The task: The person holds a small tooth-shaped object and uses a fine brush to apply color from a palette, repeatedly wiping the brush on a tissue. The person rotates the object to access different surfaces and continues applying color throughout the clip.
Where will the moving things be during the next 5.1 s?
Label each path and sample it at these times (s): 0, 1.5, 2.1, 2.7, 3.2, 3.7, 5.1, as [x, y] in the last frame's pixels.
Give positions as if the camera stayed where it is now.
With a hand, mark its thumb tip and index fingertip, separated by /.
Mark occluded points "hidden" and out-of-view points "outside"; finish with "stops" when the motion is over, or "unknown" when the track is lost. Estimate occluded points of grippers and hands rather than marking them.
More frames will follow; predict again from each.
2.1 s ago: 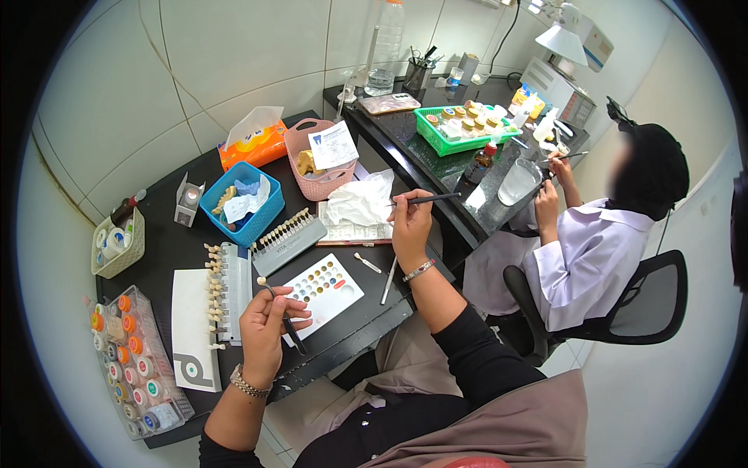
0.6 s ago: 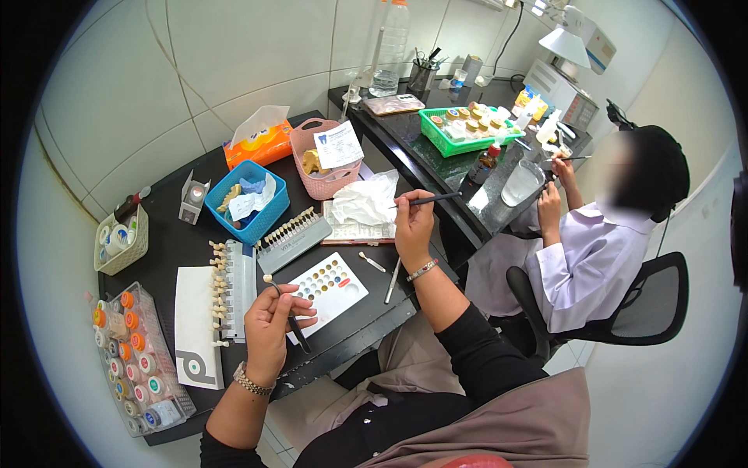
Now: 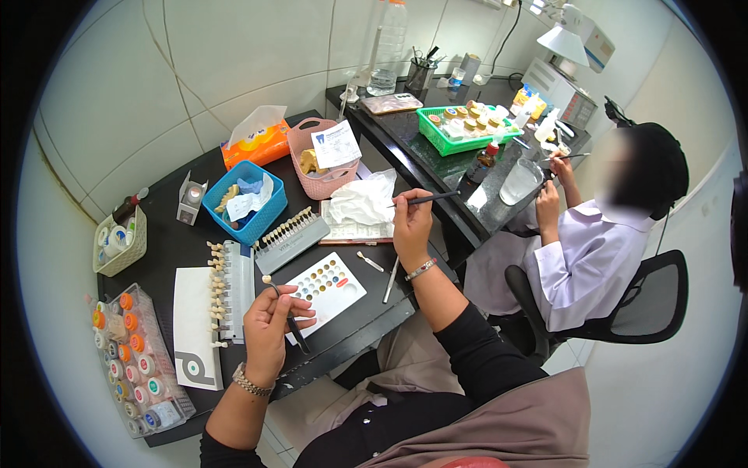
black fine-tipped brush: [425, 199] [428, 197] [410, 277] [401, 277] [401, 276] [403, 238] [399, 260]
small ivory tooth crown: [267, 278] [268, 276] [273, 277] [281, 281] [284, 277] [288, 277] [296, 282]
left hand: [285, 295]/[295, 291] [286, 293]/[296, 287] [289, 296]/[299, 291] [296, 300]/[305, 294] [297, 300]/[307, 293] [299, 299]/[310, 295] [303, 305]/[314, 298]
right hand: [400, 199]/[405, 196] [402, 197]/[411, 187] [385, 279]/[396, 266] [374, 287]/[381, 273] [375, 284]/[382, 273] [391, 240]/[396, 228] [384, 267]/[390, 257]

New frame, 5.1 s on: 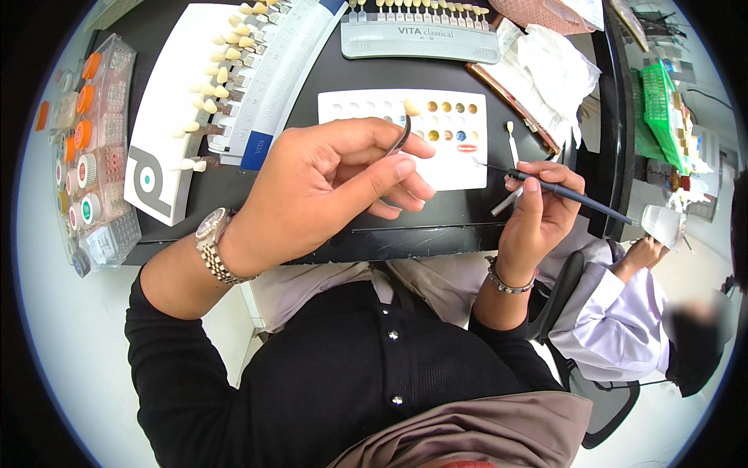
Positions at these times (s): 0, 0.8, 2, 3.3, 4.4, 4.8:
black fine-tipped brush: [557, 190] [585, 186] [469, 88] [547, 105] [534, 103] [557, 101]
curved metal tweezers: [380, 166] [374, 156] [311, 114] [373, 169] [379, 166] [374, 161]
small ivory tooth crown: [411, 108] [403, 91] [292, 8] [403, 92] [408, 96] [399, 88]
left hand: [401, 161]/[420, 152] [392, 149]/[412, 138] [314, 73]/[353, 43] [391, 153]/[418, 142] [393, 156]/[420, 145] [384, 144]/[412, 133]
right hand: [532, 177]/[549, 174] [567, 174]/[581, 164] [392, 121]/[406, 98] [557, 124]/[574, 93] [548, 124]/[562, 93] [559, 112]/[577, 85]

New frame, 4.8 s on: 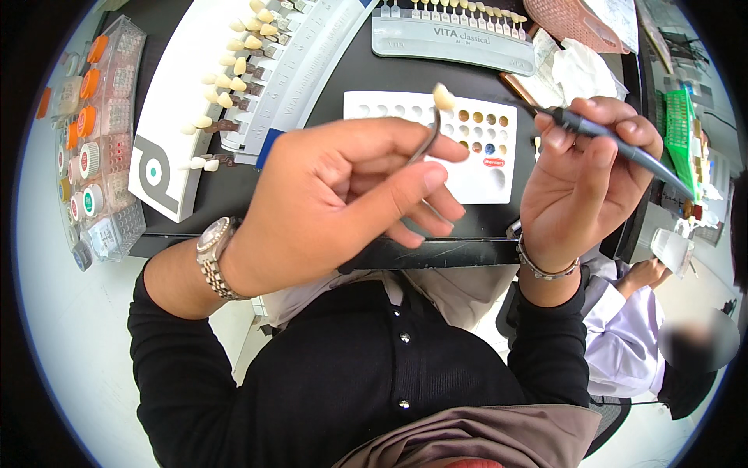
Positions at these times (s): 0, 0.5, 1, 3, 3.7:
black fine-tipped brush: [602, 135] [506, 113] [521, 109] [600, 102] [599, 96]
curved metal tweezers: [409, 173] [330, 104] [325, 102] [360, 179] [366, 177]
small ivory tooth crown: [443, 97] hidden hidden [376, 77] [387, 83]
left hand: [424, 159]/[449, 145] [348, 50]/[385, 30] [338, 48]/[377, 26] [392, 136]/[405, 122] [396, 141]/[411, 127]
right hand: [602, 146]/[623, 121] [439, 122]/[453, 106] [453, 118]/[468, 99] [562, 77]/[579, 70] [568, 76]/[578, 70]

